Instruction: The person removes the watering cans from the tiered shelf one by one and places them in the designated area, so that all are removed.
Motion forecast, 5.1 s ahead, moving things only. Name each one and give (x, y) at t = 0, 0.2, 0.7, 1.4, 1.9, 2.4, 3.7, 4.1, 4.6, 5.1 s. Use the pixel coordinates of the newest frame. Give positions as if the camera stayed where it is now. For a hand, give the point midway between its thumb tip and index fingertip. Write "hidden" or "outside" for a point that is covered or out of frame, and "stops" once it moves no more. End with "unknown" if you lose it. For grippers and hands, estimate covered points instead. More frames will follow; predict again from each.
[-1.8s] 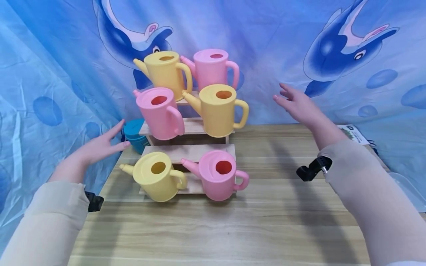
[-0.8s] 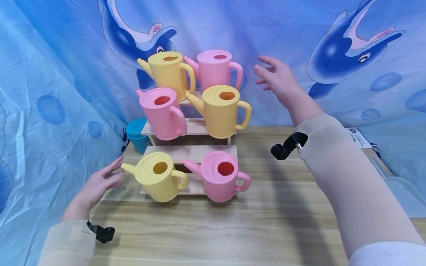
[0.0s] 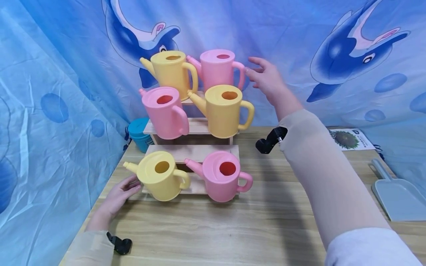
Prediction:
pink watering can: (218, 70) (218, 70) (218, 70) (230, 70) (253, 75) (272, 85) (263, 128) (261, 130) (259, 130) (255, 130)
left hand: (134, 180) (135, 181) (141, 183) stops
right hand: (243, 61) (238, 61) (232, 62) (245, 62) (270, 62) (291, 76) (278, 123) (275, 128) (271, 129) (266, 129)

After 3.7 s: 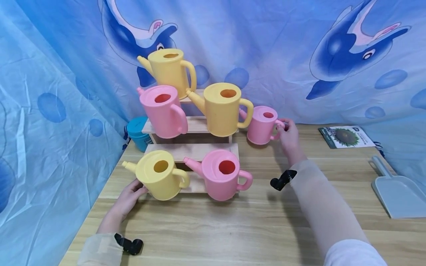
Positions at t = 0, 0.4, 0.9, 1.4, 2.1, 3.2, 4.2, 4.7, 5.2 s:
pink watering can: (262, 126) (260, 128) (258, 128) (255, 128) (250, 127) stops
yellow watering can: (168, 70) (168, 70) (168, 70) (168, 70) (168, 70) (168, 70) (169, 70) (169, 70) (177, 72)
right hand: (277, 121) (274, 126) (270, 127) (266, 128) (269, 118) (225, 56) (185, 62) (178, 65) (190, 64)

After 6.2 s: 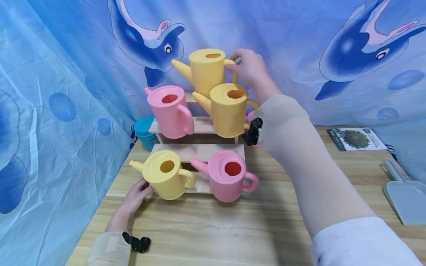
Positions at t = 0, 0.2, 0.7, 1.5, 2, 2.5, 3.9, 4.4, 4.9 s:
yellow watering can: (208, 70) (218, 69) (230, 68) (267, 72) (295, 83) (304, 99) (295, 131) stops
right hand: (224, 61) (235, 60) (247, 60) (286, 60) (317, 70) (324, 92) (310, 131) (307, 132) (306, 131)

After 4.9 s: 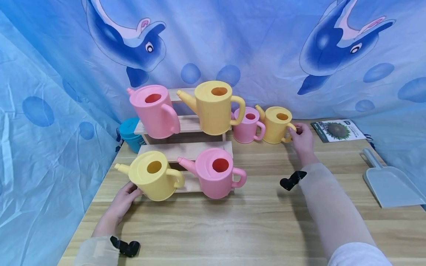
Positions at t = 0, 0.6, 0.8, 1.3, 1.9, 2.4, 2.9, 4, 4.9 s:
yellow watering can: (214, 108) (214, 108) (214, 108) (214, 108) (214, 108) (214, 108) (214, 108) (238, 102) (299, 97)
right hand: (290, 125) (286, 125) (288, 123) (286, 94) (246, 92) (232, 89) (230, 98) (257, 90) (322, 87)

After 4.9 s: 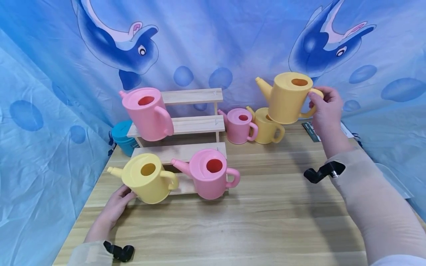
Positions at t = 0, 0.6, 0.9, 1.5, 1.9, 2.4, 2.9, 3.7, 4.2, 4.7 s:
yellow watering can: (289, 98) (309, 108) (310, 116) (301, 128) (298, 128) (294, 125) stops
right hand: (310, 88) (330, 102) (330, 113) (318, 127) (312, 129) (309, 125) (306, 125) (297, 98) (248, 87) (203, 98)

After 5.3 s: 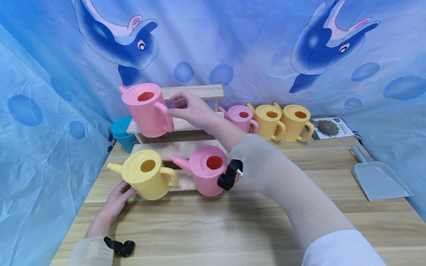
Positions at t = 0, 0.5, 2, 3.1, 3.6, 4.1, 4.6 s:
pink watering can: (147, 109) (147, 110) (180, 111) (218, 109) (243, 109) (258, 119) (257, 132)
right hand: (164, 105) (155, 109) (196, 105) (235, 100) (262, 98) (277, 110) (274, 128)

